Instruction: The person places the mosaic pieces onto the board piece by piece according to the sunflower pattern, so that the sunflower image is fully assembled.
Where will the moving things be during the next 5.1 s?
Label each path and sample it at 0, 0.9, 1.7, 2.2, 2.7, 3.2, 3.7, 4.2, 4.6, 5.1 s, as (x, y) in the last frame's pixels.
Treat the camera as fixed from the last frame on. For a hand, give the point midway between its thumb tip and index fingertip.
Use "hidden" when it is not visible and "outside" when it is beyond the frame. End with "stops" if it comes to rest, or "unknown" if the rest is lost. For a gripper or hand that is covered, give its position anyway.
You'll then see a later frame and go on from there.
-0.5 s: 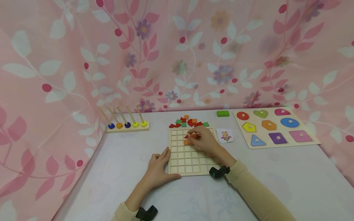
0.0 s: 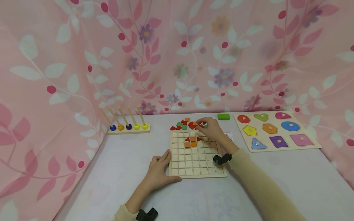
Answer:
orange square tile: (195, 123) (195, 123) (194, 122) (195, 121) (197, 120) (195, 126) (197, 138) (201, 142) stops
right hand: (195, 125) (195, 122) (195, 121) (195, 121) (196, 120) (195, 127) (197, 139) (200, 143) stops

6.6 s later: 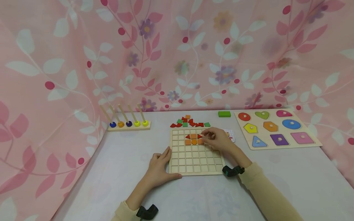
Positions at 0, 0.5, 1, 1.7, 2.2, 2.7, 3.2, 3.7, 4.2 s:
orange square tile: (188, 117) (188, 117) (188, 117) (188, 117) (187, 116) (189, 116) (194, 127) (196, 140) (195, 148)
right hand: (201, 138) (200, 128) (193, 120) (188, 116) (187, 117) (188, 117) (194, 128) (196, 141) (194, 149)

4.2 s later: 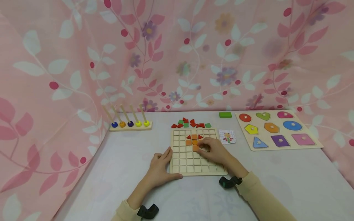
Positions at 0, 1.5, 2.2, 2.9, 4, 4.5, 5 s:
right hand: (195, 149) (195, 148) (196, 141) (203, 124) (207, 124) stops

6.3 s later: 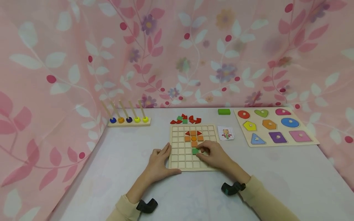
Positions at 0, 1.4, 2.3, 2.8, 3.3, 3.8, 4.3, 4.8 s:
green square tile: (185, 122) (185, 122) (185, 122) (185, 123) (184, 121) (184, 122) (185, 122) (197, 140)
right hand: (195, 153) (195, 151) (186, 121) (183, 122) (184, 122) (184, 122) (185, 123) (196, 143)

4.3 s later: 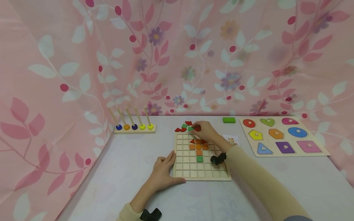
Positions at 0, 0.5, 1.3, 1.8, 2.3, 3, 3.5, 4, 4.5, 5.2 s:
green square tile: (190, 129) (202, 147) (202, 165) stops
right hand: (190, 130) (201, 150) (203, 168) (202, 168) (201, 168) (201, 168) (201, 167) (201, 148) (188, 129) (183, 125)

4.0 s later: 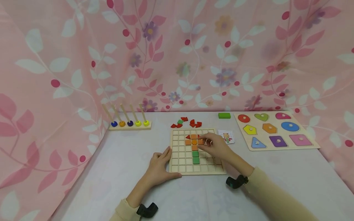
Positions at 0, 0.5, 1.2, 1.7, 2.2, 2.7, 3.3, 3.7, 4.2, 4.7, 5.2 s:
green square tile: (180, 122) (180, 122) (180, 122) (179, 122) (180, 122) (184, 126) (195, 149) (198, 156) (197, 169) stops
right hand: (197, 144) (183, 126) (179, 121) (177, 123) (178, 122) (182, 127) (192, 151) (195, 158) (195, 171) stops

